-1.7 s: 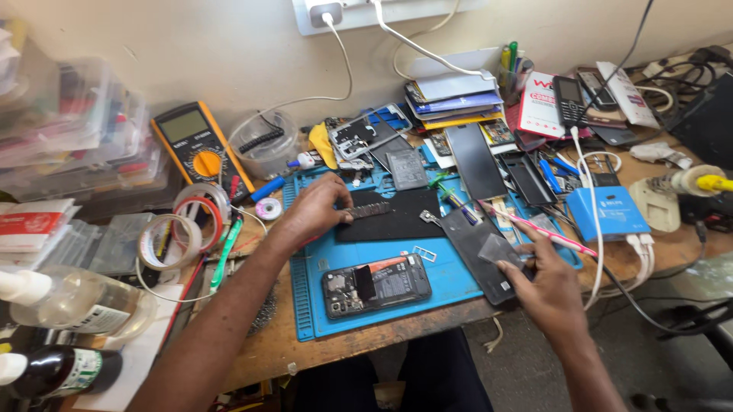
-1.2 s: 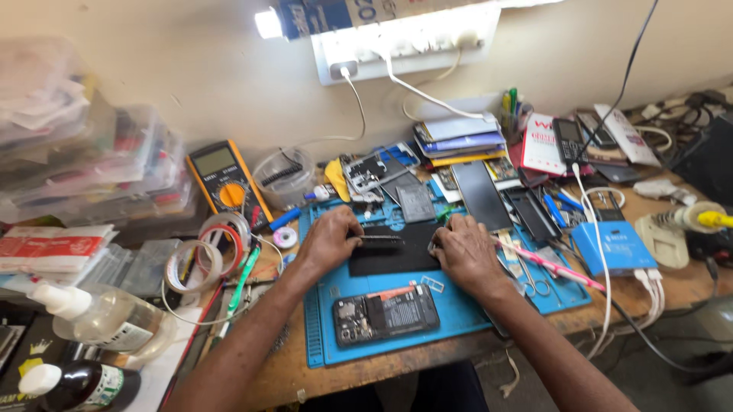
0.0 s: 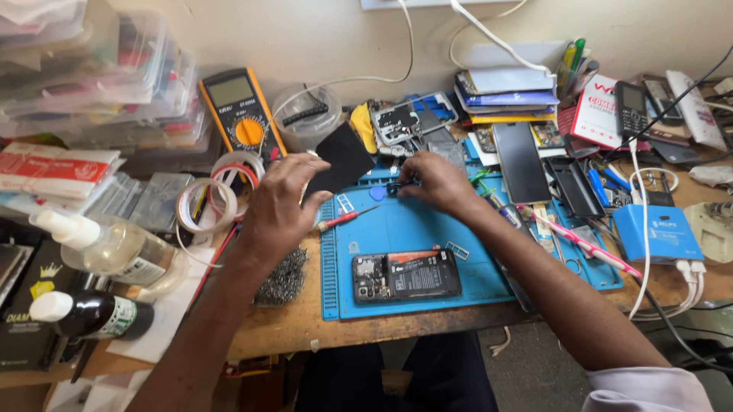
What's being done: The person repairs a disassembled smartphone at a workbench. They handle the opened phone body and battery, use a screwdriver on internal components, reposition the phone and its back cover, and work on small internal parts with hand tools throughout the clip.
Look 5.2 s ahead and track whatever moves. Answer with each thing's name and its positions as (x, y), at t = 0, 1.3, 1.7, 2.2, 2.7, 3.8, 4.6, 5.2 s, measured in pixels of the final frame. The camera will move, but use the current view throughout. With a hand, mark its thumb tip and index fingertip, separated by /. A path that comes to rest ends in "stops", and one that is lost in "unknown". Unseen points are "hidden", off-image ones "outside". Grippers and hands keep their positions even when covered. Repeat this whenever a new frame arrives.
dark grey phone back cover: (515, 284) (515, 284) (515, 284) (515, 284) (515, 284) (515, 284) (515, 284) (516, 260)
small black camera cover: (395, 189) (366, 288) (365, 289) (364, 290) stops
left hand: (329, 194)/(326, 165) (346, 299)/(351, 276) (358, 302)/(356, 280) (345, 320)/(354, 290) (344, 322)/(356, 295) (351, 327)/(365, 294) (375, 336)/(376, 289) (374, 314)/(367, 263)
right hand: (395, 193)/(398, 178) (385, 281)/(375, 273) (381, 283)/(375, 276) (396, 321)/(379, 292) (392, 323)/(380, 292) (426, 290)/(414, 267) (553, 262)/(559, 239) (522, 278)/(549, 231)

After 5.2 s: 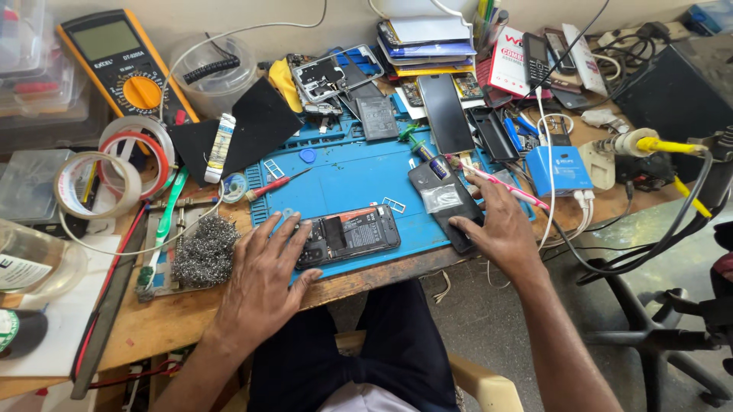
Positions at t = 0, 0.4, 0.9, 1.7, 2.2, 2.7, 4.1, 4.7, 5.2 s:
dark grey phone back cover: (448, 204) (455, 202) (404, 145) (385, 153) stops
small clear plastic bag: (441, 198) (443, 200) (394, 148) (372, 160) stops
black and silver precision screwdriver: hidden hidden hidden hidden hidden hidden (379, 126) (367, 218) (368, 222)
pink and white toothbrush: (502, 184) (502, 184) (502, 184) (480, 169) (486, 192) stops
left hand: (319, 274)/(306, 224) (314, 273)/(304, 220) (314, 273)/(306, 224) (317, 270)/(316, 239) (319, 279)/(312, 240) (322, 277)/(312, 233) (288, 259)/(274, 233) (311, 266)/(308, 255) (314, 267)/(309, 257)
right hand: (454, 220)/(474, 174) (478, 199)/(480, 171) (430, 141)/(429, 122) (476, 175)/(473, 163) (434, 152)/(438, 127) (469, 198)/(471, 172) (363, 144)/(395, 86) (354, 231)/(386, 176) (356, 238)/(387, 184)

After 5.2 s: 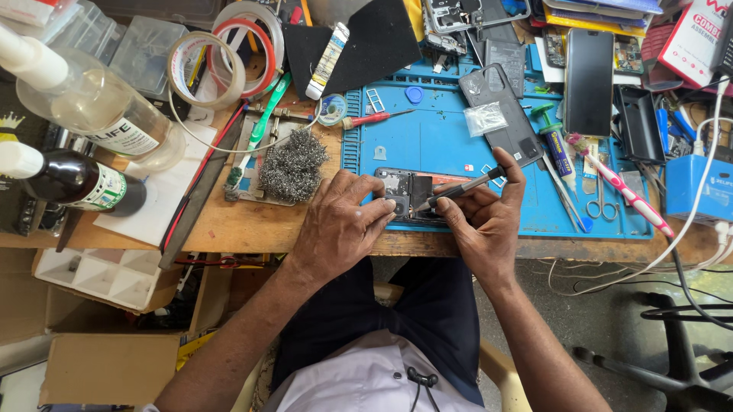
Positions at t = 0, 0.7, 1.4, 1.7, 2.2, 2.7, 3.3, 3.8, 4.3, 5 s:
black and silver precision screwdriver: (462, 188) (463, 190) (469, 195) (465, 195) (463, 201) (425, 204) (422, 202) (435, 192) (477, 156) (538, 104)
left hand: (392, 218)/(389, 207) (392, 222)/(392, 206) (396, 244)/(402, 217) (393, 245)/(401, 218) (387, 239)/(399, 217) (386, 237)/(400, 217) (379, 234)/(402, 215) (385, 238)/(403, 215) (380, 234)/(399, 208) (394, 215)/(404, 179)
right hand: (443, 201)/(498, 151) (444, 204)/(504, 154) (447, 205)/(510, 160) (444, 207)/(505, 160) (442, 212)/(504, 170) (419, 221)/(428, 177) (418, 212)/(415, 172) (418, 211)/(415, 168) (413, 213)/(406, 174) (517, 108)/(576, 60)

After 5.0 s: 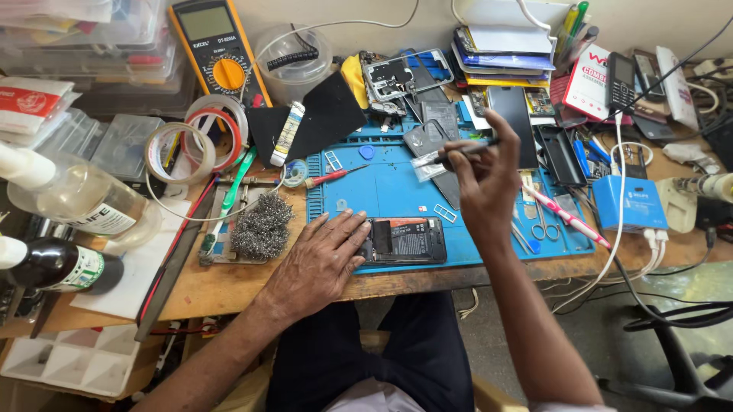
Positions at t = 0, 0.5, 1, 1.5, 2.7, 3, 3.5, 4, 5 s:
black and silver precision screwdriver: (464, 151) (417, 134) (447, 150) (487, 225) (493, 230) (492, 230) (486, 234) (486, 234) (485, 218)
left hand: (361, 260)/(366, 225) (362, 259)/(367, 223) (364, 263)/(364, 223) (402, 251)/(414, 224) (422, 264)/(429, 228) (424, 267)/(429, 228) (419, 271)/(420, 226) stops
right hand: (449, 156)/(483, 115) (412, 138)/(429, 96) (442, 152)/(475, 112) (480, 225)/(515, 201) (486, 230)/(526, 207) (487, 231)/(528, 209) (480, 236)/(521, 214) (479, 236)/(518, 213) (480, 213)/(514, 187)

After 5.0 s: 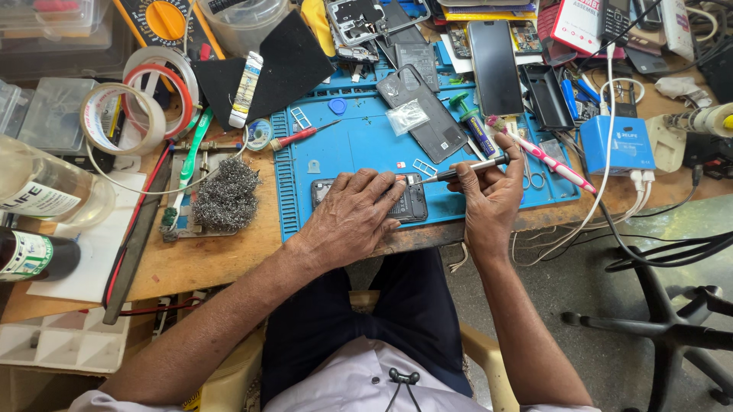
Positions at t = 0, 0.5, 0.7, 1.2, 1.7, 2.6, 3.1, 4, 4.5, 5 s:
black and silver precision screwdriver: (465, 169) (466, 170) (466, 171) (469, 173) (477, 176) (475, 183) (472, 184) (461, 184) (422, 166) (425, 159)
left hand: (399, 227)/(400, 182) (399, 227)/(401, 182) (400, 226)/(401, 181) (402, 203)/(404, 181) (407, 182)/(403, 178) (411, 182)/(406, 184) (412, 185)/(404, 182) (397, 203)/(401, 185) (399, 207)/(401, 188) (363, 234)/(366, 181)
right hand: (459, 164)/(496, 134) (460, 165)/(496, 136) (462, 165)/(499, 136) (464, 169)/(503, 139) (470, 175)/(517, 146) (467, 185)/(513, 161) (463, 184)/(512, 160) (449, 186)/(495, 157) (419, 170)/(419, 125) (415, 170)/(418, 127)

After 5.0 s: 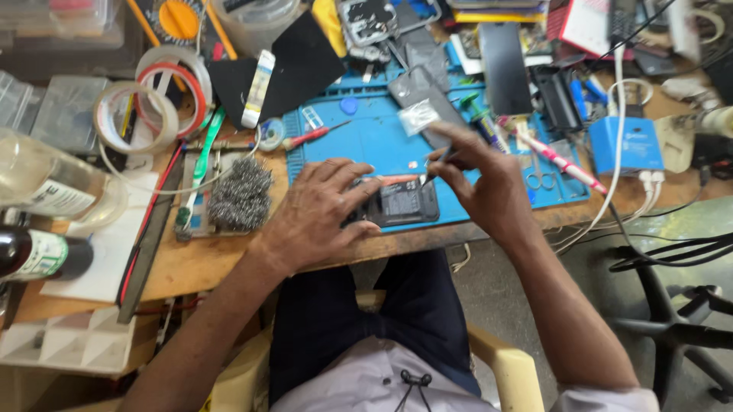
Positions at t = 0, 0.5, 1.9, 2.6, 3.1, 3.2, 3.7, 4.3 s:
black and silver precision screwdriver: (441, 160) (448, 162) (427, 91) (410, 71) (492, 182) stops
left hand: (378, 234)/(381, 182) (376, 254)/(381, 198) (379, 252)/(377, 194) (380, 249)/(375, 189) (377, 252)/(373, 194) (376, 252)/(372, 194) (377, 253)/(371, 195) (416, 230)/(417, 180)
right hand: (430, 170)/(434, 128) (434, 168)/(448, 121) (418, 94)/(444, 44) (397, 65)/(420, 11) (488, 183)/(533, 150) (487, 188)/(531, 157) (484, 185)/(525, 155) (483, 187)/(523, 154)

